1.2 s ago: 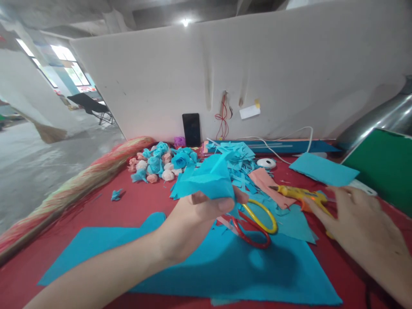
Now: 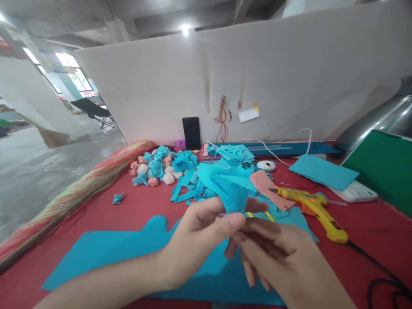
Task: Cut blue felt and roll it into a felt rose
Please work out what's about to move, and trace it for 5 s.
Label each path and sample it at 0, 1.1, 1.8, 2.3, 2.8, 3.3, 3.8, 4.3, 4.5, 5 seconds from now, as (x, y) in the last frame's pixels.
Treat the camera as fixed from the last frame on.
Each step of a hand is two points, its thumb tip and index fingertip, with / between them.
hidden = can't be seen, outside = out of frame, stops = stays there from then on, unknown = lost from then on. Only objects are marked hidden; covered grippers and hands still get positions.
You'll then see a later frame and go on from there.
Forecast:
blue felt rose: (229, 185) (240, 228) (230, 221) (207, 223) (196, 260) (200, 263) (201, 264) (200, 267) (200, 267) (205, 262)
left hand: (245, 216)/(242, 240) (243, 232)/(253, 226) (245, 249)/(252, 227) unknown
right hand: (229, 235)/(232, 263) (246, 218)/(255, 249) (238, 236)/(246, 254) (243, 242)/(235, 243) (228, 255)/(225, 264) (238, 264)/(235, 284) (239, 268)/(234, 287) (235, 265)/(232, 283) (237, 263)/(238, 283) (244, 250)/(234, 266)

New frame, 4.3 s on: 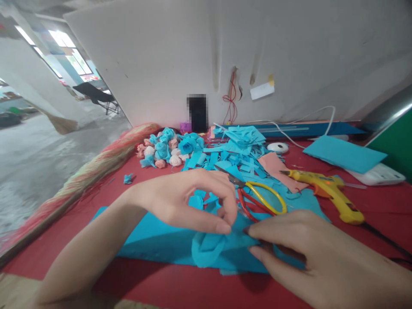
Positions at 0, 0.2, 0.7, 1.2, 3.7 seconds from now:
blue felt rose: (214, 238) (215, 238) (219, 234) (260, 214) hidden
left hand: (233, 238)/(222, 240) (230, 230)/(224, 235) (226, 191)/(225, 200) (236, 171)/(243, 187) (163, 202)/(167, 210)
right hand: (251, 238)/(247, 254) (253, 236)/(253, 254) (261, 224)/(249, 239) (252, 207)/(247, 213) unknown

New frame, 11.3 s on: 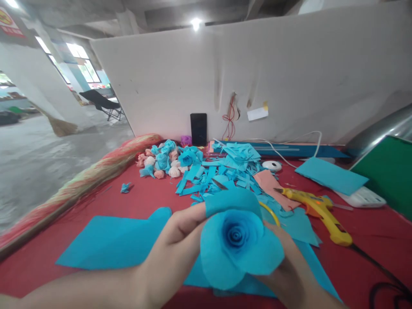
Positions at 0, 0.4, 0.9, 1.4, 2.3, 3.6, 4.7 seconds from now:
blue felt rose: (238, 240) (240, 220) (236, 226) (234, 228) (227, 212) (238, 217) (232, 215)
blue felt petal: (232, 200) (226, 189) (227, 192) (226, 194) (222, 188) (229, 185) hidden
left hand: (232, 225)/(240, 214) (232, 212)/(247, 215) (244, 262)/(250, 226) (246, 261)/(250, 236) (238, 234)/(228, 243) (238, 242)/(239, 239) (211, 203)/(212, 185)
right hand: (231, 247)/(221, 239) (231, 243)/(238, 255) (227, 248)/(235, 257) unknown

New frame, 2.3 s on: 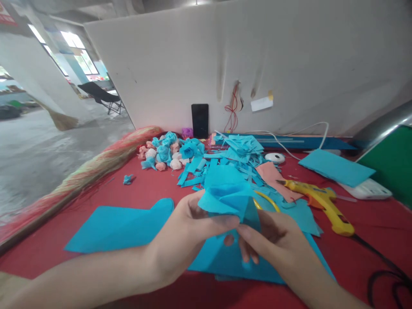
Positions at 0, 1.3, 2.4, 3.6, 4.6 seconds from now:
blue felt rose: (230, 200) (243, 203) (237, 202) (242, 206) (238, 213)
blue felt petal: (225, 176) (233, 172) hidden hidden hidden
left hand: (243, 221)/(233, 229) (243, 228)/(245, 225) (214, 190)/(215, 171) (233, 209)/(204, 193) (251, 250)/(229, 210)
right hand: (230, 228)/(235, 246) (245, 220)/(232, 239) (243, 214)/(250, 248) (240, 227)/(223, 241) (243, 239)/(218, 247)

